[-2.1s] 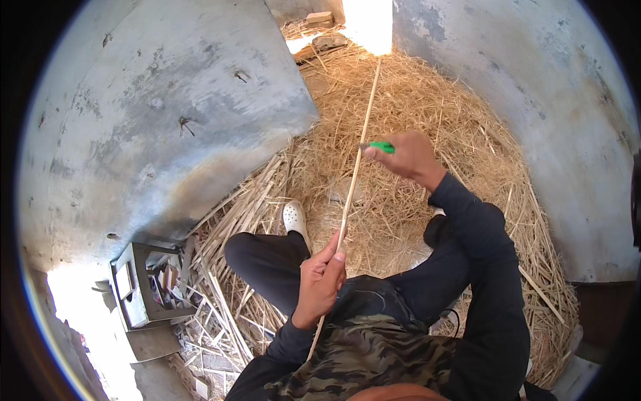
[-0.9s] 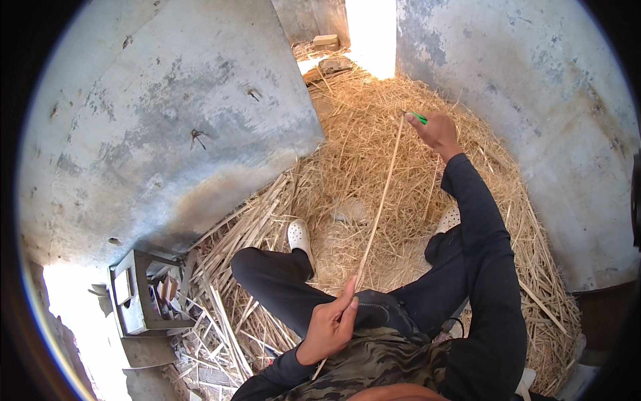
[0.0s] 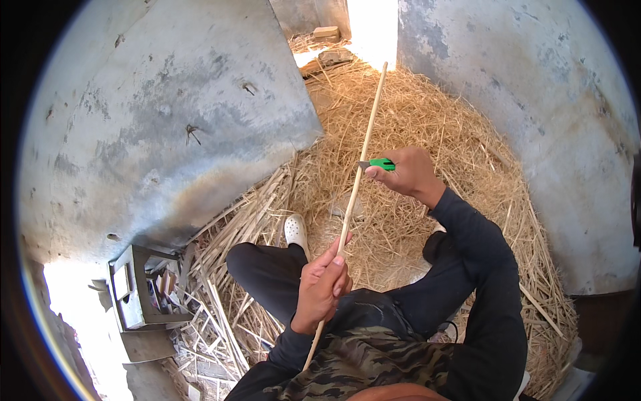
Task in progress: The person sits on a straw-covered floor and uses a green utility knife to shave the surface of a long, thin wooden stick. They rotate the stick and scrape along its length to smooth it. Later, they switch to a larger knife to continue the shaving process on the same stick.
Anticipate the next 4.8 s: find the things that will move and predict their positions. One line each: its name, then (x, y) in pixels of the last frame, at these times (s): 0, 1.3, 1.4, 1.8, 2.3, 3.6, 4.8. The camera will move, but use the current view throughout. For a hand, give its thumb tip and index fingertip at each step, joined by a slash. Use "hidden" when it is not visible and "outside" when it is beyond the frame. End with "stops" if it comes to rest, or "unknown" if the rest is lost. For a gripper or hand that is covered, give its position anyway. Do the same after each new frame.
thin shaved bamboo stick: (351, 206) (362, 221) (372, 225) (333, 227) (348, 196) (332, 214) (346, 208)
green utility knife: (381, 164) (402, 123) (419, 110) (401, 139) (370, 187) (389, 159) (375, 168)
left hand: (341, 257)/(348, 235) (347, 297)/(349, 271) (350, 304)/(352, 280) (317, 294)/(323, 279) (337, 239)/(352, 230) (325, 263)/(332, 249) (336, 269)/(343, 253)
right hand: (361, 187)/(388, 182) (386, 127)/(406, 136) (403, 107)/(415, 117) (455, 102)/(465, 128) (357, 207)/(385, 191) (372, 165)/(390, 167) (358, 179)/(377, 173)

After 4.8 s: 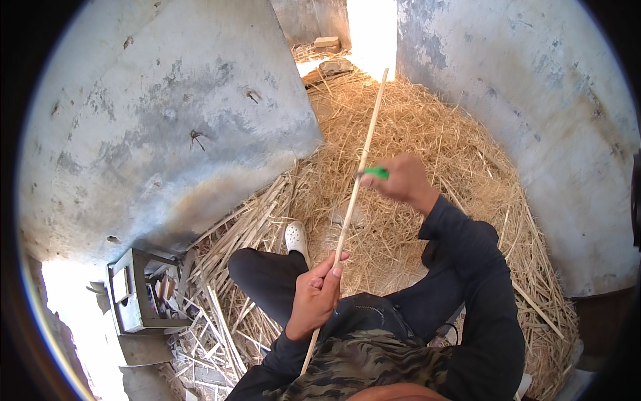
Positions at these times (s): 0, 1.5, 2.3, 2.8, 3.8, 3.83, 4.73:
green utility knife: (377, 173) (388, 156) (384, 167) (373, 201) (384, 198) (378, 212) (380, 186)
left hand: (339, 269)/(346, 254) (343, 255)/(356, 243) (349, 270)/(357, 252) (346, 270)/(354, 253) (341, 265)/(342, 241) (344, 264)/(344, 240) (342, 275)/(344, 247)
right hand: (361, 183)/(379, 178) (370, 169)/(391, 169) (366, 182)/(381, 178) (359, 209)/(383, 203) (369, 213)/(393, 203) (368, 218)/(392, 206) (368, 194)/(394, 187)

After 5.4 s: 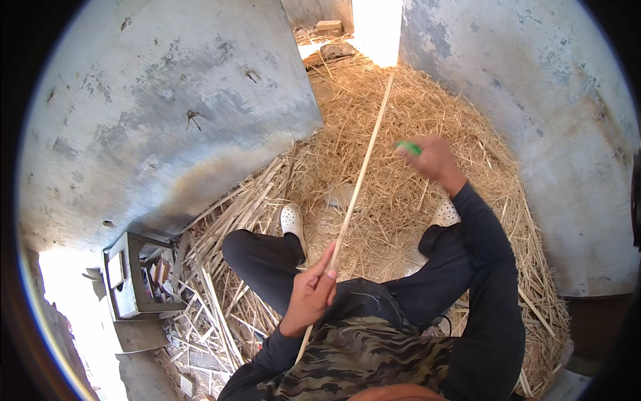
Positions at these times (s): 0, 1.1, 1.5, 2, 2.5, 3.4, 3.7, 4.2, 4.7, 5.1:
thin shaved bamboo stick: (352, 208) (349, 208) (362, 215) (340, 201) (339, 210) (333, 204) (336, 199) (361, 209) (321, 220) (352, 200)
green utility knife: (410, 148) (381, 151) (420, 103) (376, 171) (370, 159) (355, 183) (365, 173) (413, 111) (462, 107) (384, 158)
left hand: (336, 274)/(335, 246) (332, 278)/(329, 248) (342, 299)/(344, 269) (329, 259)/(326, 233) (330, 270)/(326, 240) (325, 261)/(321, 232) (326, 262)/(322, 232) (341, 287)/(338, 253) (314, 291)/(311, 265) (340, 262)/(337, 230)
right hand: (398, 150)/(409, 156) (371, 156)/(390, 154) (419, 100)/(433, 110) (368, 174)/(392, 173) (354, 171)/(378, 172) (341, 196)/(365, 185) (349, 187)/(376, 178) (400, 110)/(423, 123) (447, 102)/(457, 117) (366, 177)/(395, 174)

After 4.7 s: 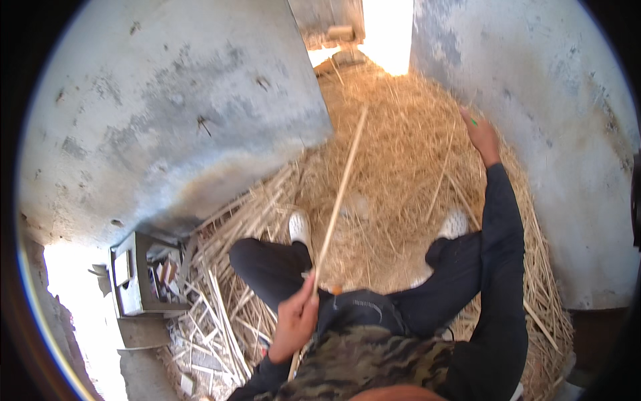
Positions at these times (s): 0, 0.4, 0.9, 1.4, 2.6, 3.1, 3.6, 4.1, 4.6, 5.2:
thin shaved bamboo stick: (330, 233) (361, 214) (349, 217) (408, 257) (462, 207) (517, 179) stops
green utility knife: (473, 121) (394, 173) (372, 200) hidden (550, 220) (525, 231) hidden hidden hidden hidden
left hand: (319, 303)/(317, 277) (346, 276)/(345, 245) (339, 284)/(333, 252) (354, 325)/(357, 297) (284, 275)/(289, 272) (242, 278)/(249, 280) (303, 335)/(293, 342) (284, 313)/(277, 314) (263, 284)/(255, 276) (210, 285)/(210, 284)
right hand: (459, 116)/(468, 131) (375, 192)/(404, 189) (361, 199)/(375, 189) (473, 103)/(474, 128) (557, 200)/(553, 209) (528, 214)/(521, 218) (501, 225)/(494, 226) (501, 230)/(494, 232) (507, 243)/(501, 246) (503, 244)/(497, 247)

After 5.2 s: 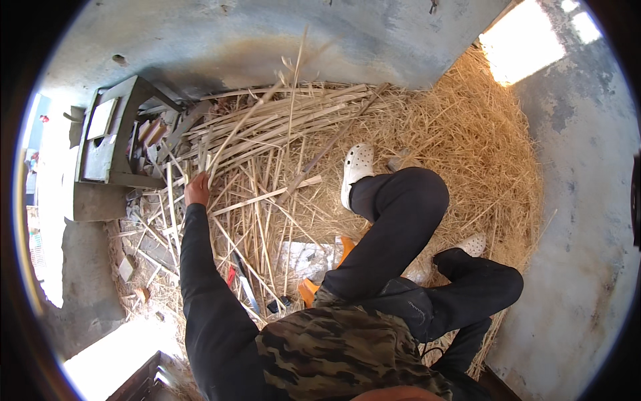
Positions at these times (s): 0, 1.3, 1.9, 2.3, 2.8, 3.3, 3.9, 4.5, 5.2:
green utility knife: hidden (552, 219) (549, 190) (558, 196) (533, 194) (515, 213) (531, 189) (514, 215) (520, 197)
wide bamboo strip with knot: (238, 127) (510, 214) (487, 172) (523, 201) (496, 215) (497, 226) (486, 243) (482, 237) (487, 241)
left hand: (206, 175)/(206, 171) (395, 290)/(389, 291) (385, 261)/(379, 263) (425, 265)/(422, 252) (494, 223)/(489, 228) (491, 240)/(484, 245) (476, 261)/(469, 265) (470, 260)/(469, 251) (471, 270)/(472, 254)
right hand: (499, 290)/(493, 289) (576, 212)/(565, 183) (551, 182)/(553, 181) (557, 179)/(552, 187) (531, 193)/(525, 201) (511, 217)/(513, 223) (526, 190)/(526, 201) (510, 220)/(510, 222) (514, 199)/(520, 206)

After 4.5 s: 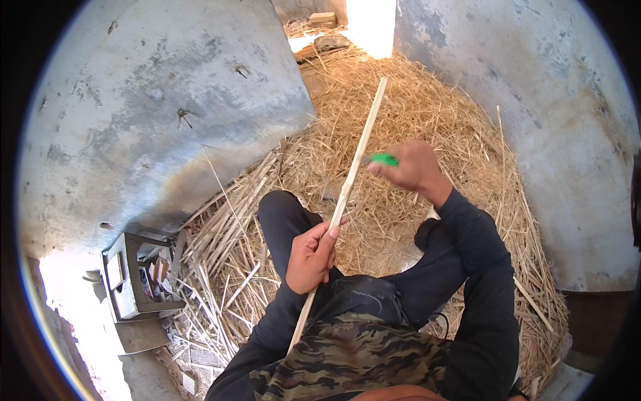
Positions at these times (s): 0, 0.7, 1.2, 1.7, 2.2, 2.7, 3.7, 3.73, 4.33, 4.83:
green utility knife: (384, 159) (381, 140) hidden hidden hidden hidden hidden hidden hidden hidden
wide bamboo strip with knot: (340, 206) (342, 206) (345, 219) (342, 182) (354, 193) (288, 162) (243, 116) (246, 116) (260, 112) (276, 115)
large long-bladed knife: hidden hidden hidden (453, 286) (443, 297) (441, 298) (459, 300) (463, 298) (463, 211) (369, 201)
left hand: (335, 231)/(345, 223) (338, 239)/(342, 225) (334, 256)/(343, 243) (342, 197)/(353, 186) (362, 186)/(363, 193) (288, 176)/(284, 175) (283, 147)/(284, 141) (283, 147)/(284, 142) (300, 140)/(300, 134) (301, 143)/(301, 137)
right hand: (370, 169)/(397, 167) (366, 150)/(398, 145) (458, 99)/(467, 122) (428, 293)/(431, 295) (428, 314)/(432, 320) (428, 312)/(424, 318) (447, 319)/(448, 321) (450, 317)/(452, 318) (445, 251)/(447, 239) (357, 235)/(360, 229)

